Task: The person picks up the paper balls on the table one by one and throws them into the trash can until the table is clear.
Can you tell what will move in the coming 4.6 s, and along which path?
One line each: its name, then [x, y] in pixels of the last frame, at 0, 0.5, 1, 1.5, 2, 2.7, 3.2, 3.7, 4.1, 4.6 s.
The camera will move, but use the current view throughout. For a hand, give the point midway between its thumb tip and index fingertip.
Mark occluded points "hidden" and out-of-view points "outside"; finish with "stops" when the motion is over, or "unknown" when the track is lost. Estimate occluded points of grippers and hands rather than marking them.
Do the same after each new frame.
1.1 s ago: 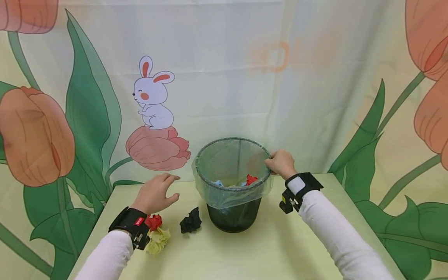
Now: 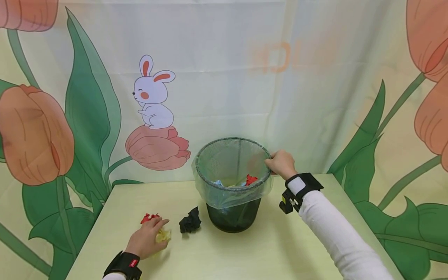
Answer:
yellow crumpled paper ball: [163, 236] [167, 238] [172, 240] [171, 242] [169, 230] [168, 212] [166, 202] [169, 190] [175, 178] [182, 167]
left hand: [170, 220] [175, 226] [177, 231] [174, 231] [174, 220] [173, 203] [171, 196] [174, 184] [180, 174] [185, 165]

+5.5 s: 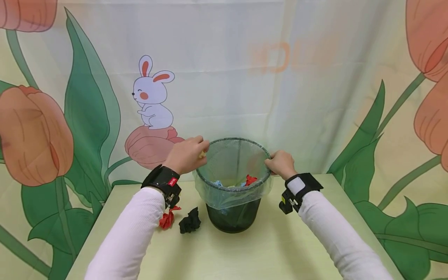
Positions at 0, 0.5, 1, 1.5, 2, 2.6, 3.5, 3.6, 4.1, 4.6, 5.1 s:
yellow crumpled paper ball: [202, 155] [216, 152] [226, 154] [229, 158] [229, 159] [229, 180] stops
left hand: [203, 153] [215, 151] [224, 153] [227, 156] [229, 156] [215, 155] [186, 163] [186, 166] [192, 185] [199, 205] [202, 216]

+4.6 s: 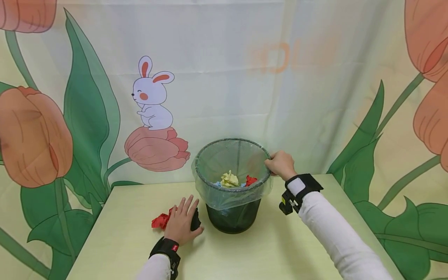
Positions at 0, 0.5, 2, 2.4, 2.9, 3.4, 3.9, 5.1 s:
black crumpled paper ball: [195, 222] [192, 223] [188, 230] [183, 221] [179, 209] [176, 198] [176, 187] [181, 167]
left hand: [199, 205] [202, 217] [188, 223] [184, 216] [180, 205] [178, 195] [178, 185] [183, 166]

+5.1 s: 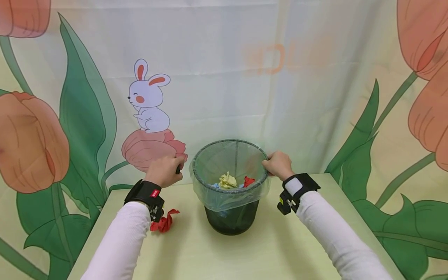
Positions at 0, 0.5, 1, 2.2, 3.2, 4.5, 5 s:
black crumpled paper ball: [178, 169] [187, 161] [200, 159] [227, 161] [231, 162] [222, 188] [222, 188]
left hand: [181, 168] [189, 161] [200, 159] [228, 158] [233, 157] [179, 164] [176, 187]

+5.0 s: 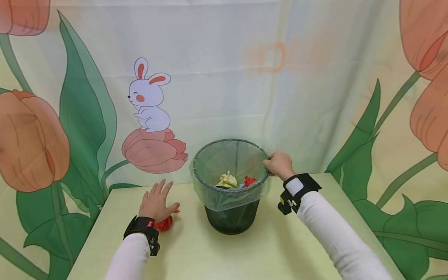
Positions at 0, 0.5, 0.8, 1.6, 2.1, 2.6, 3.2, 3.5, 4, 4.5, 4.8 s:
red crumpled paper ball: [165, 223] [165, 223] [169, 221] [170, 235] [171, 233] [169, 220] [167, 204] [166, 196] [167, 184] [170, 173] [173, 166]
left hand: [176, 186] [176, 204] [176, 213] [173, 226] [174, 225] [172, 214] [171, 200] [170, 193] [171, 183] [174, 172] [176, 166]

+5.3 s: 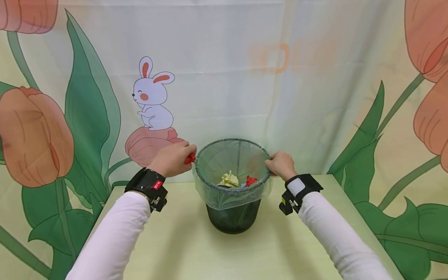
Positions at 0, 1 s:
red crumpled paper ball: [190, 158] [215, 157]
left hand: [190, 159] [212, 157]

